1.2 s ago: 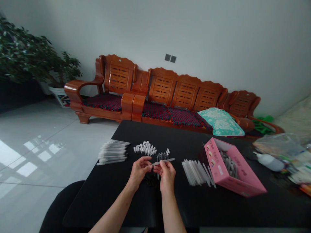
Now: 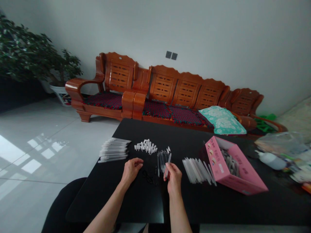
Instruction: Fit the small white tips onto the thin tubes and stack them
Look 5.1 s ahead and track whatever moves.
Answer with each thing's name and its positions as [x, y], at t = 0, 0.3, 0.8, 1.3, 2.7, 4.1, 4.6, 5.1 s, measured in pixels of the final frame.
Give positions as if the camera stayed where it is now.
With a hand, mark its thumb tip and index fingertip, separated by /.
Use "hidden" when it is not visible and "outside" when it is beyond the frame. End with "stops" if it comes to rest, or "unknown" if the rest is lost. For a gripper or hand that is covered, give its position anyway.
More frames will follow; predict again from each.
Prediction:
translucent white pen tube: [168, 164] [165, 165] [164, 165] [150, 166] [151, 166] hidden [100, 153] [102, 152]
small white tip: hidden hidden [144, 145] [144, 153] [146, 157] hidden hidden hidden
left hand: [142, 164]/[144, 162] [142, 159]/[144, 156] [148, 151]/[149, 148] [143, 153]/[143, 151] [146, 153]/[145, 154] unknown
right hand: [168, 163]/[167, 166] [163, 165]/[163, 167] [162, 165]/[162, 167] [151, 168]/[148, 174] [151, 164]/[148, 169] [159, 165]/[156, 166] [160, 167]/[157, 169] [187, 171]/[187, 171]

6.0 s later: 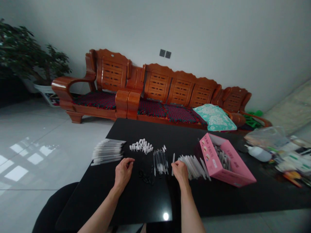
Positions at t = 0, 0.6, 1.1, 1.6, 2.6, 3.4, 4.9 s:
translucent white pen tube: [173, 164] [170, 161] [161, 159] [160, 160] [151, 160] [152, 160] [150, 157]
thin ink refill: hidden hidden hidden hidden [151, 163] [148, 162] [145, 160]
left hand: [132, 162]/[134, 161] [132, 163]/[134, 162] [132, 163]/[135, 162] [132, 163]/[134, 162] [133, 161]/[136, 160] [147, 159]/[149, 159] [139, 148]/[144, 147]
right hand: [174, 163]/[173, 166] [170, 164]/[169, 165] [163, 163]/[162, 164] [161, 163]/[161, 163] [153, 163]/[152, 162] [151, 163]/[152, 164] [144, 158]/[142, 161]

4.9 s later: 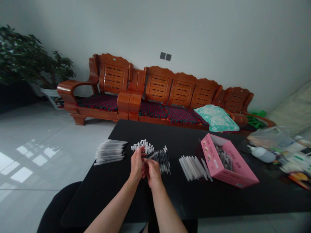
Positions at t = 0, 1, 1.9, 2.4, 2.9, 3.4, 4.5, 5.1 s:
translucent white pen tube: [151, 157] [166, 160] [162, 157] stops
small black pen end piece: hidden [146, 167] [149, 161] stops
left hand: [140, 148]/[145, 148] [146, 165]/[146, 165] [149, 162]/[150, 161] [150, 161]/[151, 161] [149, 158]/[150, 159] [152, 161]/[151, 163] [149, 157]/[150, 162] [151, 160]/[150, 166]
right hand: [145, 158]/[143, 161] [166, 158]/[164, 160] [158, 155]/[156, 157] stops

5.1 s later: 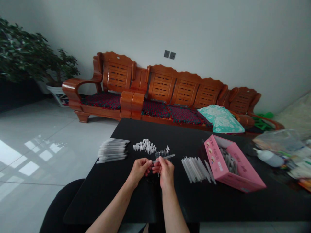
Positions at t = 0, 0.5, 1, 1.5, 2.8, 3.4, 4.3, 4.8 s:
translucent white pen tube: [163, 159] [164, 159] [166, 160] [152, 164] [148, 164] [140, 157] [110, 161] [98, 162]
small white tip: hidden hidden [136, 146] [142, 154] [143, 153] [136, 144] hidden hidden
left hand: [153, 160]/[152, 166] [152, 161]/[151, 158] [139, 151]/[141, 148] [142, 155]/[142, 150] [144, 151]/[143, 152] [139, 148]/[135, 140] [107, 151]/[103, 145] [102, 160]/[97, 158]
right hand: [160, 156]/[158, 159] [161, 156]/[159, 160] [164, 157]/[160, 161] [151, 165]/[147, 169] [149, 162]/[146, 170] [150, 161]/[146, 167] [151, 164]/[148, 167] [151, 164]/[147, 167]

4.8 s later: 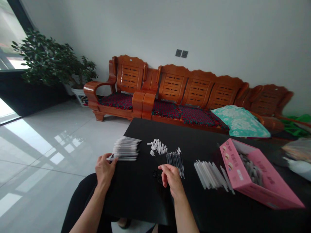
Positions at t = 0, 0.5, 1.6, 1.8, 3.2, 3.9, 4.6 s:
translucent white pen tube: [113, 159] [121, 156] stops
translucent white pen tube: hidden hidden [194, 173] [186, 170] [180, 172] [177, 163] [177, 159]
thin ink refill: hidden hidden hidden hidden [166, 168] [161, 162] [164, 166]
left hand: [116, 156]/[112, 154] [125, 157]/[132, 149] [153, 161]/[156, 156] [163, 162]/[164, 161] [166, 159]/[165, 159] [160, 164]/[160, 163] [162, 168]/[163, 168]
right hand: [162, 165]/[159, 167] [166, 166]/[162, 168] [196, 173]/[195, 175] [187, 167]/[186, 169] [181, 169]/[180, 172] [179, 160]/[178, 159] [178, 156]/[178, 156]

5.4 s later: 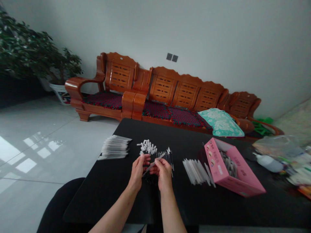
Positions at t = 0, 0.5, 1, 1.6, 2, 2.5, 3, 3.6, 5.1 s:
translucent white pen tube: [155, 162] [162, 163] [168, 164] [165, 164] [166, 164] [166, 165] [161, 163] stops
left hand: [144, 154]/[149, 156] [135, 148]/[136, 147] [142, 154]/[145, 151] [143, 155]/[145, 154] [149, 162]/[152, 160] [149, 160]/[150, 162] [145, 160]/[146, 160] [147, 162]/[148, 161] [150, 161]/[148, 167]
right hand: [156, 159]/[156, 160] [162, 161]/[162, 163] [168, 162]/[168, 163] [166, 162]/[165, 163] [167, 163]/[167, 164] [166, 163]/[166, 164] [161, 161]/[162, 161] stops

